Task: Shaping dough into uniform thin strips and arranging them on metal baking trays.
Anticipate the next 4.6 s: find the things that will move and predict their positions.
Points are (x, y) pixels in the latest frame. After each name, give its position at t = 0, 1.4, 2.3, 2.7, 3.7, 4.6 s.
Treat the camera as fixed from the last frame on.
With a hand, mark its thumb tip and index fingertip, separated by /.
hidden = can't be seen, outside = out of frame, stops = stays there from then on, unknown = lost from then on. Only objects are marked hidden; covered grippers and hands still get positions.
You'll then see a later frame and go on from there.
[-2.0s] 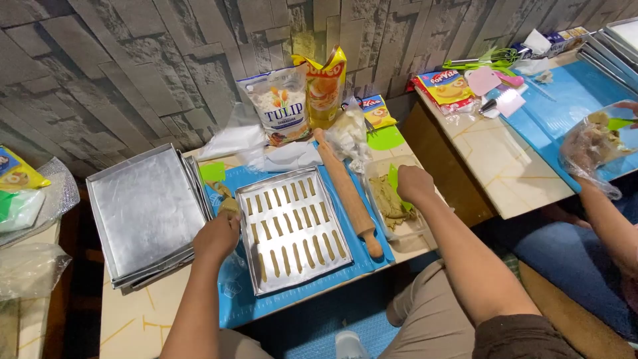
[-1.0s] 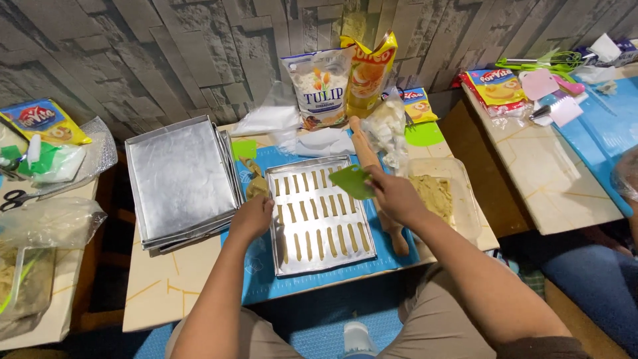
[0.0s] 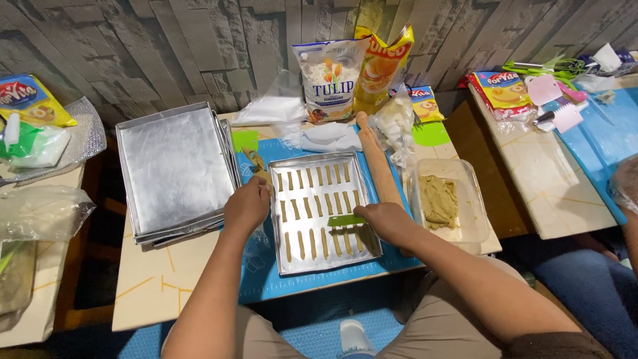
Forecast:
green plastic dough scraper: (346, 220) (341, 225) (338, 230) (345, 213) (486, 181) (473, 160)
left hand: (265, 186)/(263, 183) (273, 187)/(270, 185) (276, 187)/(273, 186) (275, 186)/(272, 184) stops
right hand: (372, 217)/(354, 211) (366, 226)/(350, 219) (359, 240)/(355, 228) (373, 217)/(361, 208) (499, 187)/(502, 185) (488, 167)/(492, 162)

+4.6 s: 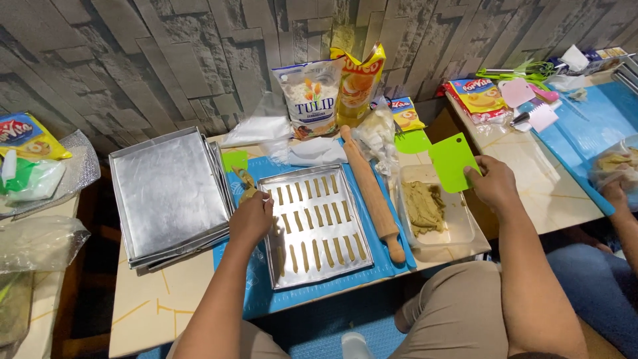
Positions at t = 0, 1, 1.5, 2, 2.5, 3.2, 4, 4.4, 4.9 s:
green plastic dough scraper: (453, 163) (399, 187) (337, 192) (295, 236) (290, 241) (291, 242) (294, 243) (295, 243) (296, 249)
left hand: (268, 200)/(265, 198) (266, 201)/(264, 198) (233, 190)/(239, 183) (209, 189)/(217, 179) (210, 188)/(219, 178) (218, 187)/(225, 178) stops
right hand: (466, 168)/(470, 163) (406, 190)/(415, 189) (357, 202)/(353, 188) (321, 234)/(309, 231) (318, 238)/(304, 237) (318, 240)/(303, 237) (323, 241)/(306, 237) (323, 243)/(307, 238) (323, 252)/(309, 240)

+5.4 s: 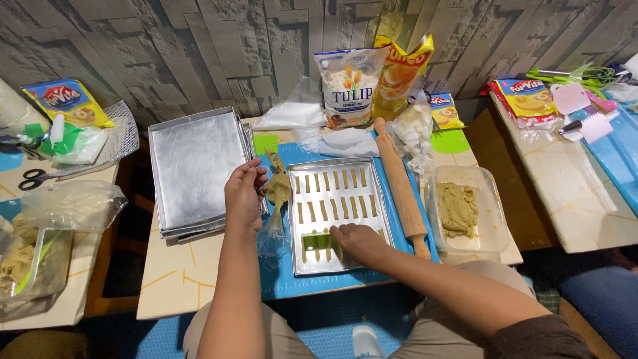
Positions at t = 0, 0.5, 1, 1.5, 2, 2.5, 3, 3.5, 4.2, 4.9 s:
green plastic dough scraper: (319, 240) (329, 215) (458, 159) (503, 185) (523, 186) (498, 152) (371, 229) (368, 236) stops
metal baking tray with dough strips: (338, 216) (338, 216) (338, 216) (337, 217) (336, 213) (338, 202) stops
left hand: (251, 169)/(259, 161) (254, 170)/(261, 162) (337, 214)/(341, 206) (373, 283)/(384, 259) (363, 251)/(379, 241) (372, 234)/(374, 216) (288, 173)/(286, 170) (297, 172)/(296, 174) stops
right hand: (346, 252)/(333, 232) (356, 228)/(347, 216) (474, 170)/(476, 162) (516, 189)/(521, 190) (533, 192)/(540, 197) (502, 167)/(507, 161) (403, 227)/(381, 220) (393, 230)/(378, 227) (390, 235)/(377, 231) (387, 234)/(373, 232)

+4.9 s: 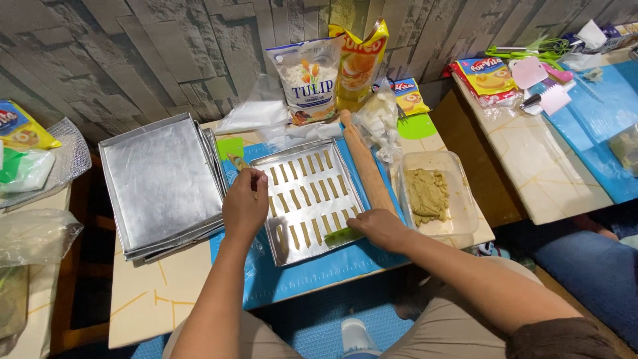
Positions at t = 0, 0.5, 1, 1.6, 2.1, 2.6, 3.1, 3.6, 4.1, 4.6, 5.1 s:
green plastic dough scraper: (342, 235) (344, 232) (346, 219) (344, 231) (345, 233) (342, 230) (341, 231) (341, 232) (343, 236) (348, 221) (346, 231)
right hand: (363, 227)/(349, 226) (373, 224)/(348, 220) (372, 211)/(352, 207) (374, 224)/(350, 217) (373, 228)/(351, 221) (372, 224)/(350, 218) (368, 228)/(350, 222) (367, 228)/(352, 224) (370, 230)/(351, 227) (375, 215)/(352, 208) (370, 224)/(351, 219)

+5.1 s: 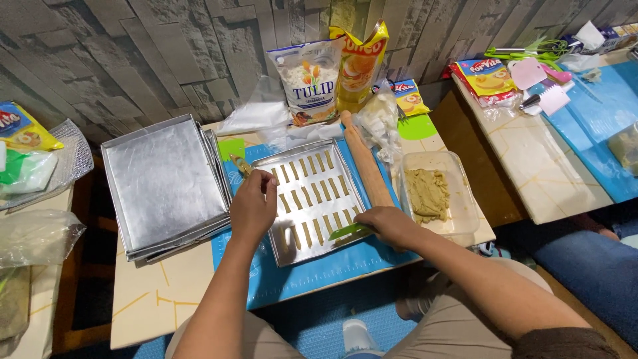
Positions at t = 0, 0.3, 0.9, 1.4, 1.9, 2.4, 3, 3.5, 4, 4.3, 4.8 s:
green plastic dough scraper: (347, 230) (348, 235) (345, 226) (384, 175) (475, 167) (488, 155) (386, 200) (399, 185) (449, 144) (438, 140) (428, 144)
left hand: (273, 179)/(272, 182) (274, 181)/(272, 183) (274, 181)/(274, 183) (309, 200)/(310, 200) (326, 212)/(326, 211) (338, 227)/(340, 225) (349, 229)/(350, 223) (356, 227)/(354, 226) (409, 215)/(408, 212) (409, 219)/(415, 215) (394, 215)/(404, 213)
right hand: (371, 223)/(352, 218) (370, 227)/(355, 224) (371, 223)/(354, 212) (404, 182)/(398, 171) (481, 175)/(490, 165) (493, 167)/(501, 156) (394, 202)/(393, 193) (410, 190)/(411, 177) (463, 151)/(462, 146) (456, 149)/(455, 145) (441, 150)/(440, 146)

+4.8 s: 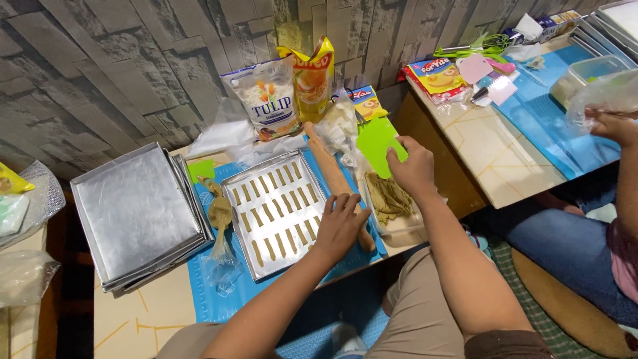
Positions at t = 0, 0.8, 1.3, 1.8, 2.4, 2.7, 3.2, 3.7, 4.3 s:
green plastic dough scraper: (381, 146) (347, 180) (309, 239) (310, 241) (309, 235) (312, 224) (314, 238) (311, 238) (313, 230)
left hand: (358, 216)/(367, 212) (282, 214)/(287, 212) (220, 202)/(226, 195) (228, 204)/(232, 197) (234, 205)/(240, 198) (236, 206)/(242, 198) (241, 207)/(249, 201) stops
right hand: (393, 150)/(393, 146) (358, 181)/(357, 171) (327, 232)/(314, 232) (327, 232)/(314, 230) (319, 223)/(308, 215) (323, 213)/(314, 205) (332, 228)/(312, 224) (326, 227)/(308, 220) (325, 220)/(311, 210)

